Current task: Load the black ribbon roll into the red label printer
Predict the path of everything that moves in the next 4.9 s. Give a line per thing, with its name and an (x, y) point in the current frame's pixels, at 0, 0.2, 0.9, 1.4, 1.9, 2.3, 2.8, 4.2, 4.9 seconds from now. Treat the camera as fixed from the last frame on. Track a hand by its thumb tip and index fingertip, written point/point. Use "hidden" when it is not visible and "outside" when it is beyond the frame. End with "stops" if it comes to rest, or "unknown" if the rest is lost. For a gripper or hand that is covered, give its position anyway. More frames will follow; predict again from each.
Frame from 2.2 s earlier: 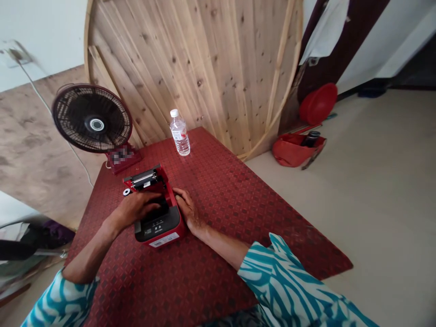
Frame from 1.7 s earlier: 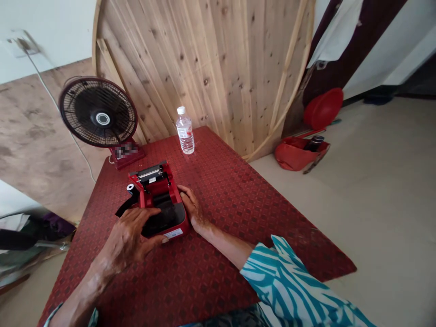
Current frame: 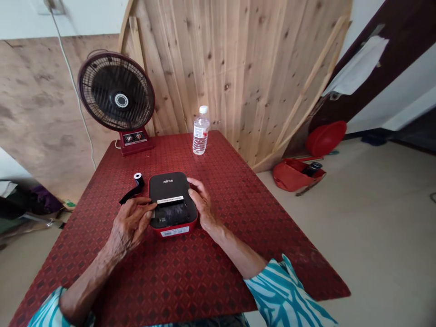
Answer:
black ribbon roll with white core: (171, 196) (171, 196) (171, 196) (171, 196) (172, 196) (170, 193) (101, 157) (134, 170) (134, 170)
left hand: (147, 213)/(156, 205) (146, 207)/(147, 196) (152, 212)/(152, 196) (151, 209)/(149, 193) (172, 190)/(178, 194) (174, 199)/(181, 197) (102, 152)/(99, 152) (147, 185)/(153, 182) (143, 185)/(148, 181)

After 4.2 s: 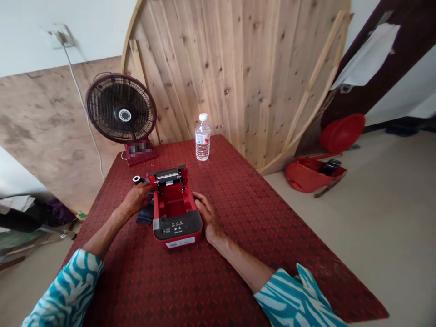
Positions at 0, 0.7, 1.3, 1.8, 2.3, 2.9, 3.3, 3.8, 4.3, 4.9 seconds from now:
black ribbon roll with white core: (146, 197) (145, 196) (133, 197) (166, 206) (171, 203) (174, 206) (177, 207) (176, 207) (173, 208) (173, 208)
left hand: (151, 196)/(157, 192) (148, 196)/(152, 191) (129, 202)/(133, 197) (160, 215)/(163, 202) (166, 205)/(173, 200) (173, 218)/(174, 210) (176, 219)/(178, 218) (176, 232)/(178, 232) (173, 242)/(181, 234) (153, 220)/(154, 209)
right hand: (196, 201)/(190, 193) (196, 201)/(190, 194) (195, 200)/(190, 194) (194, 200)/(189, 193) (194, 200)/(189, 193) (194, 200)/(189, 193) (194, 200)/(190, 193) (194, 201)/(189, 194) (194, 165)/(184, 169) (191, 201)/(190, 191)

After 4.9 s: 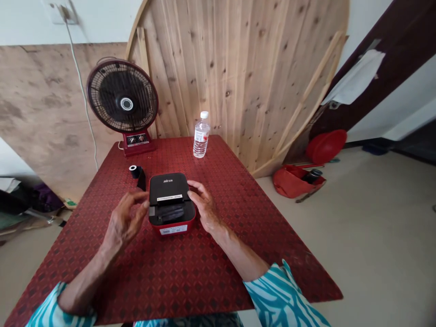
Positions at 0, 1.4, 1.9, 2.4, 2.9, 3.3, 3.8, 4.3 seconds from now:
black ribbon roll with white core: (171, 196) (171, 196) (171, 196) (171, 196) (166, 190) (106, 178) (120, 177) (125, 179)
left hand: (151, 206)/(152, 196) (152, 208)/(152, 191) (150, 207)/(151, 191) (171, 195)/(176, 196) (162, 194)/(171, 184) (108, 180)/(106, 172) (122, 178)/(119, 172) (126, 179)/(126, 173)

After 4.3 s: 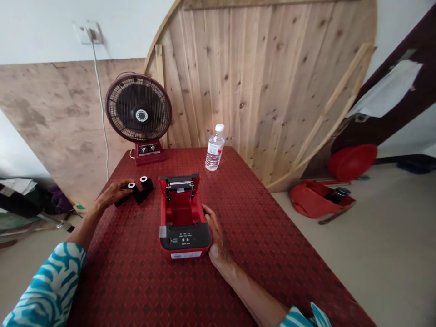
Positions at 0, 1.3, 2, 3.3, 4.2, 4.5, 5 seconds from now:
black ribbon roll with white core: (146, 183) (182, 210) (186, 218) hidden hidden hidden hidden
left hand: (136, 191)/(136, 184) (184, 215)/(187, 206) (183, 227)/(183, 220) (171, 242)/(179, 234) (162, 224)/(162, 206) (163, 227)/(162, 206) (163, 229)/(164, 205)
right hand: (208, 215)/(200, 206) (206, 213)/(199, 204) (207, 213)/(199, 204) (201, 209)/(198, 201) (206, 211)/(200, 202) stops

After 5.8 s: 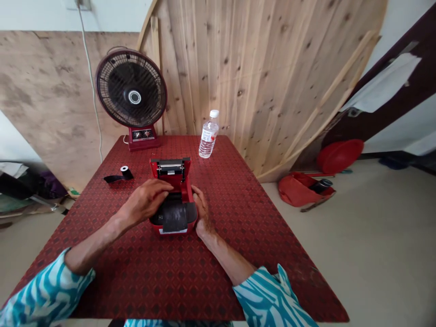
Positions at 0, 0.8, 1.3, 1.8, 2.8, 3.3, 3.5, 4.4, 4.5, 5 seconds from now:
black ribbon roll with white core: (173, 198) (162, 185) (143, 166) (148, 170) stops
black ribbon roll with white core: (126, 173) (126, 173) (126, 173) (126, 173) (127, 171) (172, 196) (175, 195) (173, 198) stops
left hand: (167, 193)/(174, 190) (159, 190)/(169, 177) (141, 168)/(145, 164) (143, 164)/(143, 159) (126, 173)/(127, 171) (170, 200)/(173, 193) (172, 196)/(176, 190) (170, 197)/(176, 189) (166, 204)/(173, 193) (173, 196)/(174, 198)

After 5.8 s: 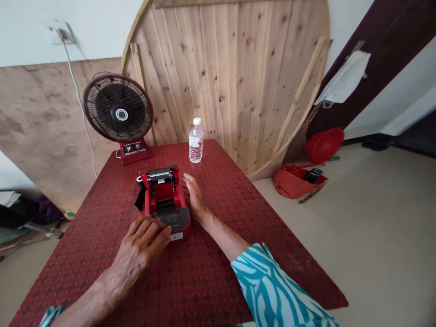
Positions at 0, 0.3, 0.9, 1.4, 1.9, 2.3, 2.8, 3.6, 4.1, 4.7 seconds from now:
left hand: (165, 235)/(171, 231) (164, 239)/(170, 231) (144, 209)/(142, 195) (150, 207)/(145, 190) (149, 218)/(143, 194) (142, 215)/(139, 197) (147, 216)/(146, 197) (147, 218)/(150, 197) (164, 197)/(171, 195) (163, 204)/(171, 204)
right hand: (185, 179)/(181, 175) (179, 168)/(172, 177) (180, 194)/(180, 185) (181, 195)/(180, 186) (186, 197)/(182, 191) stops

